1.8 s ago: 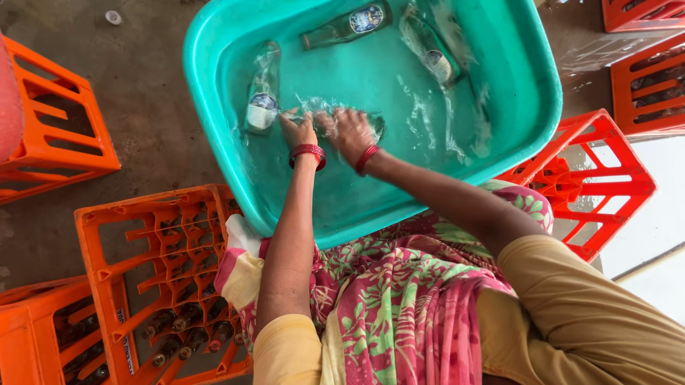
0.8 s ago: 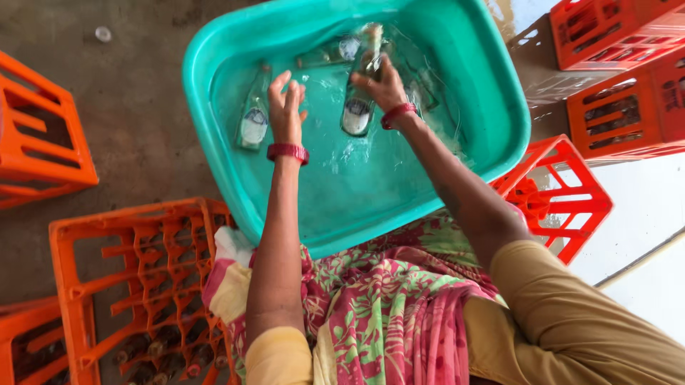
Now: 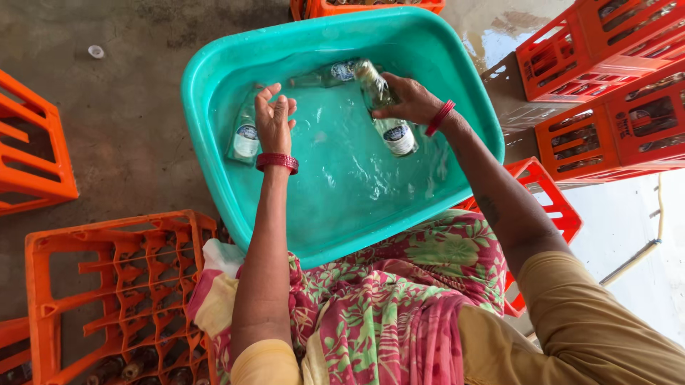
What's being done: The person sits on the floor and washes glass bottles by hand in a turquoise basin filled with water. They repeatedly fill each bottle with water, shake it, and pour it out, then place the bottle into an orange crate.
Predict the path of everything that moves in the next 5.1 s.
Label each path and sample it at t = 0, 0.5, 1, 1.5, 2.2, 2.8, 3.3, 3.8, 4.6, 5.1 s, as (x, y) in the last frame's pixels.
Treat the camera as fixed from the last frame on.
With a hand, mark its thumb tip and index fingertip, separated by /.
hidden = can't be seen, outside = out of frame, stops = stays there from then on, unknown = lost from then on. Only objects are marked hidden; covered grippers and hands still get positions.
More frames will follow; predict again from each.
clear glass bottle with blue and white label: (386, 110) (399, 108) (388, 91) (376, 97) (385, 105) (402, 100) (414, 89) stops
left hand: (282, 94)/(279, 88) (284, 93)/(280, 88) (260, 88)/(257, 81) (382, 154)/(373, 112) (346, 150)/(339, 136) (339, 157)/(331, 151) (338, 157)/(331, 154) stops
right hand: (374, 118)/(375, 86) (384, 121)/(374, 86) (386, 107)/(364, 75) (374, 101)/(350, 66) (369, 115)/(355, 86) (383, 112)/(368, 81) (392, 104)/(378, 68) (393, 105)/(379, 68) stops

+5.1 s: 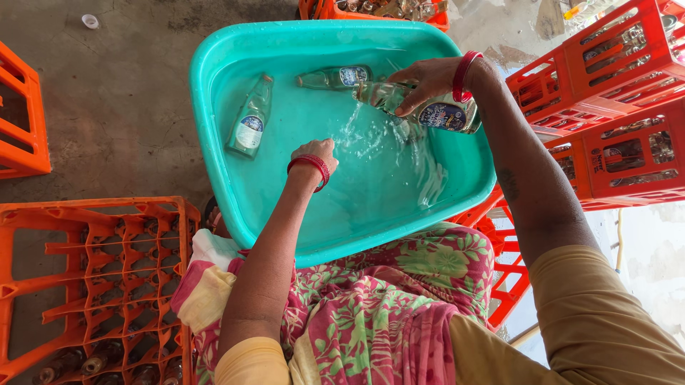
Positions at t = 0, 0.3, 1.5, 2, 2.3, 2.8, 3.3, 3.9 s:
clear glass bottle with blue and white label: (420, 106) (420, 106) (424, 105) (422, 103) (422, 102) (425, 99) (427, 96) (316, 134)
left hand: (331, 161)/(325, 156) (329, 160)/(324, 157) (330, 160)/(325, 156) (327, 159)/(326, 157) (328, 160)/(326, 157) (328, 158)/(327, 156) (334, 158)/(330, 157) (314, 106)/(316, 113)
right hand: (399, 117)/(389, 83) (400, 118)/(391, 83) (402, 116)/(394, 81) (401, 115)/(392, 81) (401, 115)/(388, 86) (402, 113)/(391, 82) (403, 111)/(389, 79) (375, 104)/(370, 99)

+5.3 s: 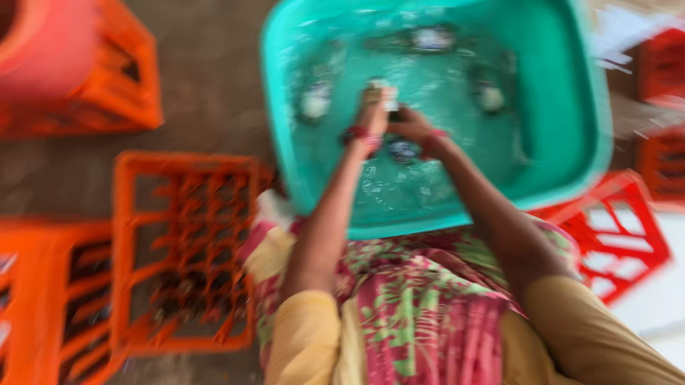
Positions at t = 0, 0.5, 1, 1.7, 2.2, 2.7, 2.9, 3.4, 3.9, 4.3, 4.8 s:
clear glass bottle with blue and white label: (394, 126) (418, 113) (406, 113) (451, 117) (430, 119) (391, 116) (395, 121) (400, 123) (396, 127) stops
left hand: (386, 99)/(389, 87) (413, 78)/(410, 75) (408, 94)/(407, 91) (374, 141)/(376, 136) (342, 136)/(347, 125) (299, 142)/(301, 137) (303, 140)/(305, 137) stops
right hand: (384, 126)/(387, 106) (429, 94)/(424, 75) (375, 123)/(379, 79) (426, 129)/(445, 110) (396, 117)/(402, 117) (377, 120)/(386, 102) (380, 123)/(392, 106) (385, 122)/(395, 105) (382, 129)/(392, 112) stops

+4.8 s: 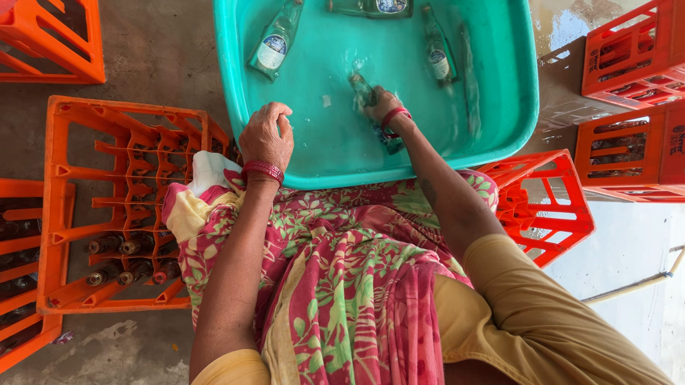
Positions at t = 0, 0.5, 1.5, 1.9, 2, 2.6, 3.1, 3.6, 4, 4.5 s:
clear glass bottle with blue and white label: (378, 113) outside (471, 77) (482, 72) (485, 70) (515, 51) (539, 36) (540, 25) (540, 15) (536, 11)
left hand: (282, 116)/(284, 113) (281, 119)/(283, 115) (299, 95)/(305, 84) (295, 96)/(300, 84) stops
right hand: (363, 110)/(373, 95) outside (457, 92)/(446, 50) (472, 91)/(463, 48) (472, 90)/(462, 47) (498, 73)/(481, 33) (517, 57)/(496, 18) (527, 36)/(501, 7) (527, 20)/outside outside

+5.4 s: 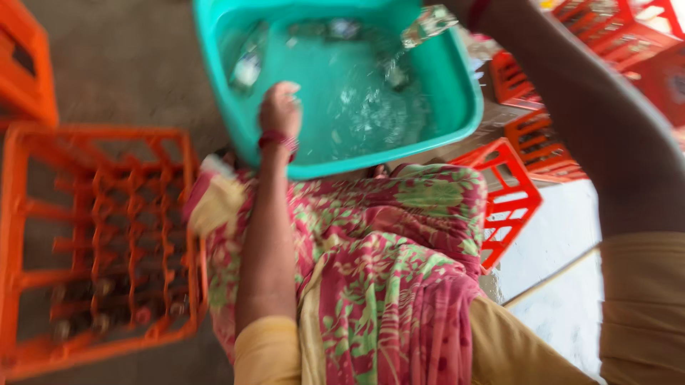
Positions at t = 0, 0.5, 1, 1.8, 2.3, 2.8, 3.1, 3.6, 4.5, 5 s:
clear glass bottle with blue and white label: (439, 18) (277, 101) (22, 232) (109, 318) (107, 313) (104, 307) stops
clear glass bottle with blue and white label: hidden hidden hidden (378, 93) (359, 97) (313, 122) (308, 120) (303, 125) stops
left hand: (288, 99)/(291, 85) (307, 51)/(288, 47) (29, 223)/outside (114, 317)/(108, 307) (225, 137)/(228, 118) (293, 114)/(282, 105) (283, 113)/(279, 100) (285, 117)/(281, 105) (268, 99)/(261, 91) (278, 100)/(272, 91)
right hand: (425, 3)/(435, 2) (315, 110)/(314, 96) (313, 140)/(304, 123) (381, 106)/(388, 82) (345, 118)/(359, 98) (308, 133)/(306, 116) (307, 124)/(308, 109) (288, 115)/(293, 107) (297, 131)/(277, 110) (288, 133)/(287, 127)

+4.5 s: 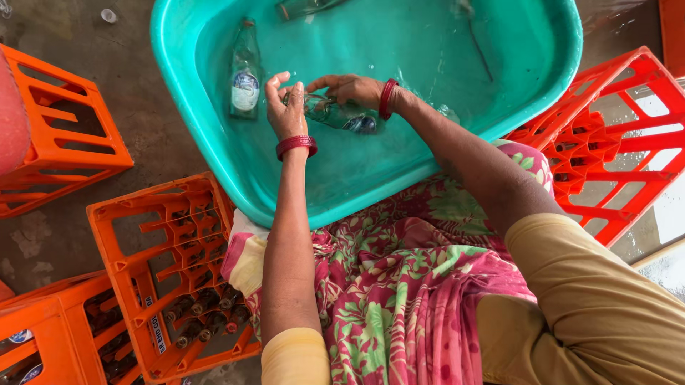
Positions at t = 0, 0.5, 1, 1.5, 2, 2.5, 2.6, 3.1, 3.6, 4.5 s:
clear glass bottle with blue and white label: (338, 113) (338, 110) (328, 99) (329, 102) (329, 103) (360, 45) (365, 64) (379, 65) (428, 64) (436, 84)
left hand: (297, 85)/(287, 77) (305, 85)/(298, 74) (289, 80)/(288, 94) (288, 83)/(289, 98) (291, 100)/(284, 104) (281, 65)/(266, 48) (272, 64)/(258, 49) (290, 64)/(284, 45) (340, 84)/(338, 67) (396, 120)/(400, 107)
right hand: (337, 112)/(311, 91) (328, 117)/(330, 103) (323, 119)/(320, 87) (316, 122)/(308, 96) (337, 120)/(320, 88) (357, 61)/(362, 25) (356, 82)/(351, 44) (369, 84)/(376, 31) (426, 91)/(427, 38) (431, 111)/(435, 58)

